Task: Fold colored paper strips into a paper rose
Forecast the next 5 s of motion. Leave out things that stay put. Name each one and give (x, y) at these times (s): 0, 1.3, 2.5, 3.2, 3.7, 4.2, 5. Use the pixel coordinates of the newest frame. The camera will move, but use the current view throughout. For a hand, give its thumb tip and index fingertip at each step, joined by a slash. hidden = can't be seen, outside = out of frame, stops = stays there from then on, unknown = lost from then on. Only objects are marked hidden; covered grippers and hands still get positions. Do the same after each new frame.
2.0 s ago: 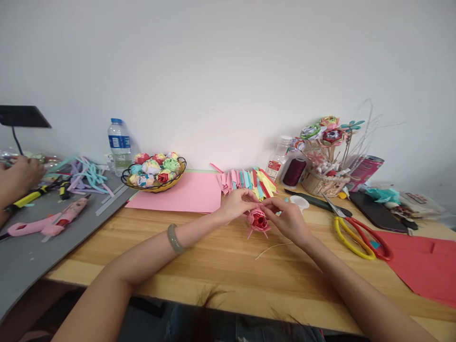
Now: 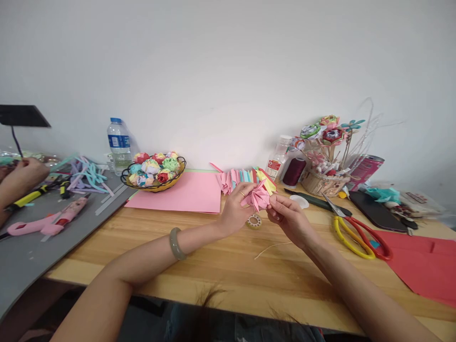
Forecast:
pink and red paper rose: (258, 198) (266, 210) (261, 221) (260, 223) (258, 218) (258, 217) (256, 220)
left hand: (259, 204)/(261, 185) (259, 197)/(263, 202) (266, 211)/(263, 214) (264, 212)/(263, 212) (264, 205)/(261, 206) (262, 206)/(260, 206) (260, 211)/(258, 208)
right hand: (269, 201)/(274, 212) (271, 198)/(270, 206) (261, 205)/(260, 208) (259, 205)/(265, 213) (263, 207)/(262, 208) (262, 208)/(261, 208) (257, 211)/(260, 211)

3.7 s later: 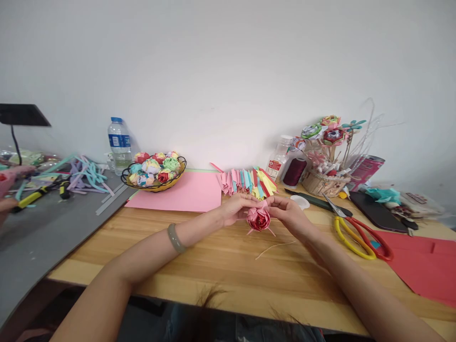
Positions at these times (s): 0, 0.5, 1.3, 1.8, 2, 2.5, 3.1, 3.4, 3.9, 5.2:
pink and red paper rose: (259, 219) (259, 217) (257, 220) (260, 211) (265, 210) (260, 200) (259, 202) (259, 202) (264, 203) (261, 212)
left hand: (265, 205)/(262, 206) (263, 206)/(261, 206) (260, 211)/(259, 208) (263, 200)/(267, 205) (271, 218)/(273, 211) (256, 209)/(259, 194) (264, 209)/(259, 196) (266, 209)/(260, 197) (270, 210)/(273, 199) (264, 199)/(264, 206)
right hand: (264, 208)/(262, 209) (262, 208)/(261, 208) (258, 211)/(261, 211) (272, 205)/(272, 208) (276, 205)/(274, 205) (270, 196)/(271, 209) (270, 199)/(273, 214) (269, 200)/(270, 214) (287, 197)/(279, 191) (266, 201)/(261, 202)

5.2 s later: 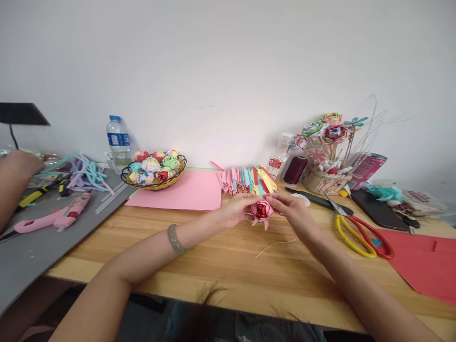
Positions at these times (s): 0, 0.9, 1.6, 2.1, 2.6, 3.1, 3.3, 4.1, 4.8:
pink and red paper rose: (261, 210) (260, 216) (262, 217) (260, 217) (261, 219) (259, 219) (258, 218) (259, 215) (259, 198)
left hand: (265, 197)/(264, 204) (266, 205)/(265, 208) (264, 205)/(264, 203) (264, 206)/(262, 207) (263, 208)/(258, 206) (263, 208)/(259, 209) (263, 205)/(259, 207) (269, 217)/(272, 203) (255, 208)/(257, 190)
right hand: (266, 199)/(261, 200) (261, 204)/(264, 206) (264, 204)/(269, 205) (262, 206)/(262, 207) (258, 209)/(262, 210) (261, 204)/(263, 208) (260, 205)/(261, 207) (269, 204)/(269, 207) (268, 199)/(271, 212)

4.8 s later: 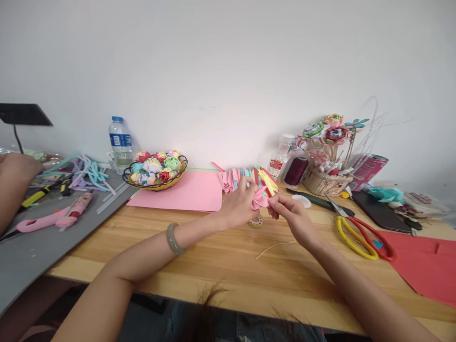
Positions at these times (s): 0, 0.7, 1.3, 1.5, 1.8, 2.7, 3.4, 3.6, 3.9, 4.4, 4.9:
pink and red paper rose: (260, 199) (258, 199) (262, 201) (261, 197) (262, 209) (265, 217) (262, 216) (261, 216) (263, 217) (264, 220) (262, 221)
left hand: (256, 209)/(258, 191) (260, 209)/(258, 194) (269, 215)/(269, 193) (272, 216)/(269, 190) (270, 223)/(273, 201) (265, 203)/(264, 207) (266, 204)/(262, 205) (265, 205)/(259, 204) (266, 206)/(259, 205) (267, 208)/(263, 207) (266, 208)/(259, 206)
right hand: (270, 200)/(273, 213) (266, 202)/(270, 212) (272, 207)/(267, 203) (285, 194)/(277, 192) (272, 198)/(266, 200) (269, 200)/(269, 206) (266, 200)/(262, 204) (262, 204)/(262, 206) (263, 205)/(268, 210) (263, 206)/(263, 209) (260, 208)/(265, 210)

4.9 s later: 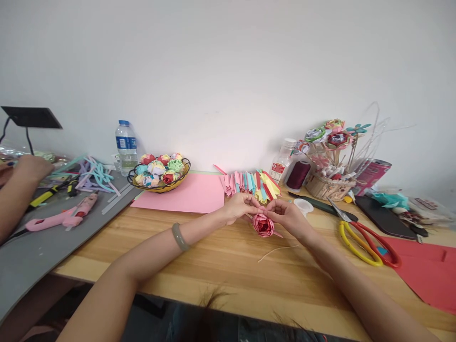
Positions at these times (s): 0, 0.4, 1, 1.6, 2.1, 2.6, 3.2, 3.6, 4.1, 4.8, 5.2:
pink and red paper rose: (264, 224) (264, 224) (266, 226) (265, 225) (264, 225) (264, 223) (265, 217) (260, 202) (261, 201) (259, 202) (266, 209)
left hand: (267, 212)/(260, 210) (267, 211)/(263, 210) (267, 215)/(264, 214) (267, 215)/(262, 213) (263, 214)/(263, 214) (263, 212)/(262, 214) (271, 227)/(278, 205) (261, 210)/(264, 194) (267, 211)/(265, 192) (269, 216)/(265, 193) (268, 213)/(272, 202)
right hand: (261, 211)/(267, 214) (262, 211)/(260, 214) (265, 213)/(266, 217) (265, 213)/(271, 217) (265, 213)/(267, 217) (269, 213)/(265, 213) (275, 212)/(270, 212) (267, 204)/(268, 215) (269, 204)/(272, 215) (275, 217)/(263, 205) (281, 197)/(274, 192)

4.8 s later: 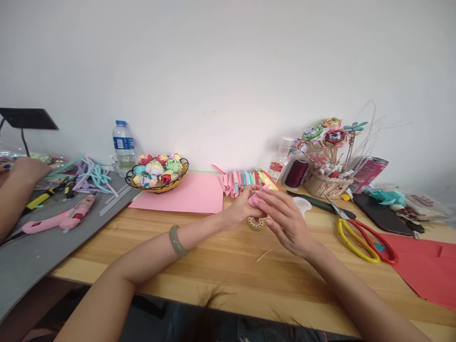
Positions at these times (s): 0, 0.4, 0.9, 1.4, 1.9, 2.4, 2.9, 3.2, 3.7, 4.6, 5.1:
pink and red paper rose: (256, 200) (264, 207) (266, 204) (263, 216) (264, 213) (264, 217) (262, 220) (261, 220) (261, 218) (259, 202) (259, 201)
left hand: (267, 215)/(263, 192) (266, 212)/(270, 201) (258, 193)/(273, 206) (266, 205)/(267, 209) (266, 202)/(267, 202) (268, 207)/(262, 208) (266, 208)/(260, 207) (268, 207)/(258, 207) (265, 207)/(263, 205) (261, 209)/(263, 196) (269, 209)/(264, 194)
right hand: (273, 216)/(260, 204) (278, 196)/(272, 190) (275, 198)/(272, 194) (271, 200)/(262, 198) (270, 201)/(265, 199) (267, 203)/(267, 207) (264, 208)/(266, 210) (264, 208)/(261, 210) (268, 209)/(263, 208) (267, 202)/(269, 214) (267, 201)/(271, 215)

